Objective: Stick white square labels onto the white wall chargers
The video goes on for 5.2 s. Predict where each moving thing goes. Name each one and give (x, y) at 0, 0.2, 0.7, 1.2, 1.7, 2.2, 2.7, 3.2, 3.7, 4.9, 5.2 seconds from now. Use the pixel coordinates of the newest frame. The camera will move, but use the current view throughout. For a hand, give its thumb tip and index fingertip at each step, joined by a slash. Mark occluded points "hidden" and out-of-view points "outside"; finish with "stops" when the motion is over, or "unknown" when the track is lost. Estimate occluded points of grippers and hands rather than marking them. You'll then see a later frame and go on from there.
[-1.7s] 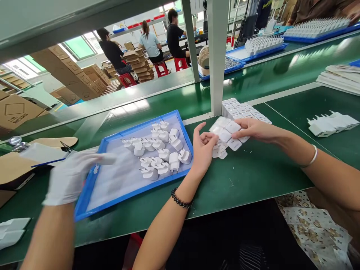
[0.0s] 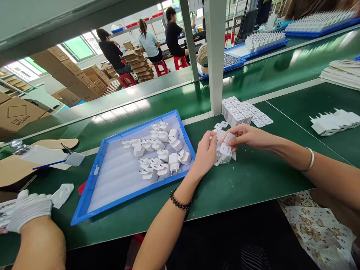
clear film sheet of white square labels: (224, 146) (224, 146) (224, 144) (252, 125) (236, 130) (227, 137) (229, 139) (228, 143) (227, 128) (233, 134) (240, 126)
left hand: (216, 136)/(219, 141) (216, 138)/(220, 139) (213, 132)/(216, 143) (207, 132)/(210, 137) (207, 136)/(210, 125) (224, 142)/(227, 135) (224, 141)/(228, 133) (225, 140)/(228, 139) (226, 139)/(223, 128) (230, 148)/(234, 150) (237, 154)/(245, 158)
right hand: (225, 145)/(222, 146) (225, 146)/(220, 146) (229, 144)/(225, 145) (252, 124)/(248, 127) (237, 131)/(229, 120) (220, 143)/(222, 144) (222, 133)/(224, 139) (222, 136)/(224, 139) (231, 118)/(231, 125) (230, 125)/(227, 131) (238, 109)/(235, 122)

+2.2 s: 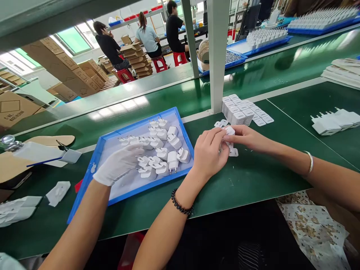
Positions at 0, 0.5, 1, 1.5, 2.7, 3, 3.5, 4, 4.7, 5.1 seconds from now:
clear film sheet of white square labels: (228, 135) (229, 137) (228, 141) (228, 127) (234, 133) (241, 124) (232, 135) (227, 125) (227, 134) (238, 114)
left hand: (225, 141)/(228, 134) (224, 140)/(228, 131) (226, 139)/(229, 137) (226, 138)/(224, 126) (230, 147)/(235, 149) (238, 153)/(246, 157) (228, 140)/(236, 141) (222, 139)/(229, 137) (225, 142)/(233, 142) (224, 143)/(233, 142)
right hand: (220, 142)/(222, 143) (223, 132)/(224, 138) (222, 135)/(224, 138) (232, 116)/(232, 123) (230, 123)/(228, 129) (239, 107)/(236, 120) (226, 128)/(230, 141) (232, 115)/(227, 124) (225, 125)/(219, 134) (241, 106)/(235, 110)

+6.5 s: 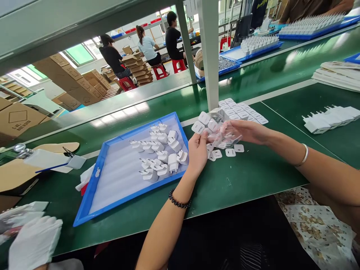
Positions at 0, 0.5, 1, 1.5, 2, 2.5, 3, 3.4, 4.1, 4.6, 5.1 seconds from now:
clear film sheet of white square labels: (214, 127) (219, 130) (212, 128) (192, 124) (211, 130) (189, 133) (210, 135) (212, 137) (215, 138) (214, 137) (208, 140)
clear plastic film strip: hidden hidden hidden (237, 111) (224, 127) (274, 99) outside hidden hidden hidden hidden
left hand: (209, 128)/(212, 132) (219, 132)/(217, 132) (212, 130)/(210, 131) (193, 123)/(191, 129) (212, 129)/(210, 134) (183, 124)/(186, 133) (213, 124)/(207, 131) (213, 126)/(210, 133) (216, 128)/(212, 138) (215, 128)/(215, 138) (204, 132)/(198, 117)
right hand: (226, 122)/(221, 132) (229, 112)/(226, 118) (218, 132)/(218, 122) (236, 112)/(238, 113) (223, 127)/(223, 130) (290, 93)/(281, 97) outside (329, 199)/(331, 194) unknown

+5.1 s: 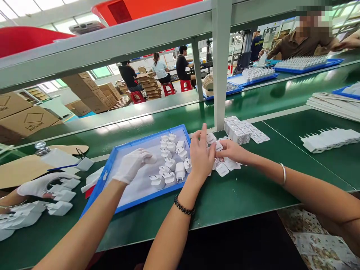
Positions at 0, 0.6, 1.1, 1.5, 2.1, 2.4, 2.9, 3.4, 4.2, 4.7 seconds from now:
clear film sheet of white square labels: (217, 150) (233, 162) (233, 160) (245, 160) (239, 156) (237, 160) (234, 161) (234, 163) (242, 166) (231, 140)
left hand: (214, 143)/(208, 129) (226, 143)/(222, 158) (221, 141)/(216, 156) (221, 140)/(215, 155) (213, 150)/(211, 142) (232, 148)/(238, 154) (224, 144)/(224, 161) (225, 148)/(227, 154) (221, 141)/(220, 153) (220, 152)/(216, 148)
right hand: (211, 157)/(216, 158) (227, 167)/(229, 168) (225, 161)/(229, 161) (240, 163)/(229, 163) (228, 158)/(236, 159) (225, 159)/(227, 164) (224, 163)/(227, 168) (223, 160)/(225, 167) (236, 163)/(233, 171) (226, 134)/(228, 143)

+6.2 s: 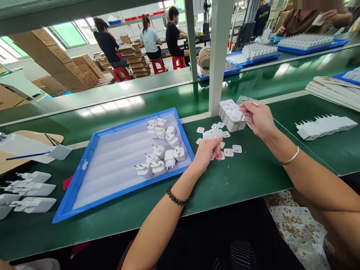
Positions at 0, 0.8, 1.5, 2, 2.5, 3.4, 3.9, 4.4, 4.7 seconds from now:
clear film sheet of white square labels: (245, 110) (222, 127) outside hidden hidden hidden hidden hidden hidden
pair of white wall chargers: (307, 130) (307, 130) (307, 130) (307, 130) (307, 130) (296, 127) (217, 135) (199, 128) (204, 131)
left hand: (225, 135)/(215, 155) (224, 134)/(225, 146) (219, 128)/(215, 144) (226, 137)/(221, 142) (229, 140)/(223, 147) (225, 150)/(221, 133) (216, 143)/(220, 128) (207, 130)/(200, 120) (212, 134)/(207, 123)
right hand: (239, 99)/(240, 105) (218, 124)/(219, 130) outside unknown

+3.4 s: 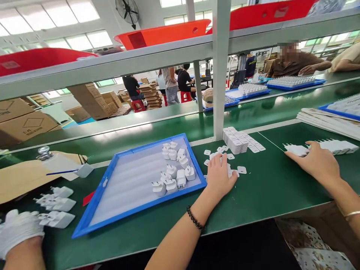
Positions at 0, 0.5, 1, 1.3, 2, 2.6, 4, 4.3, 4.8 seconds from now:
pair of white wall chargers: (296, 151) (224, 157) (208, 151) (213, 153) (222, 157) (223, 158) (225, 160) stops
white square label: hidden hidden hidden hidden (235, 142) (234, 150) (230, 157) stops
left hand: (233, 171)/(228, 155) (224, 164)/(226, 151) (215, 152)/(209, 144) (220, 155)/(215, 146) (231, 163)/(226, 150) (234, 166)/(230, 152) (234, 164)/(231, 154) stops
right hand: (285, 149)/(298, 142) (223, 167)/(213, 144) (232, 167)/(230, 162) (226, 172)/(233, 167) (231, 143)/(233, 149) (231, 150)/(235, 154) (226, 161)/(238, 156) stops

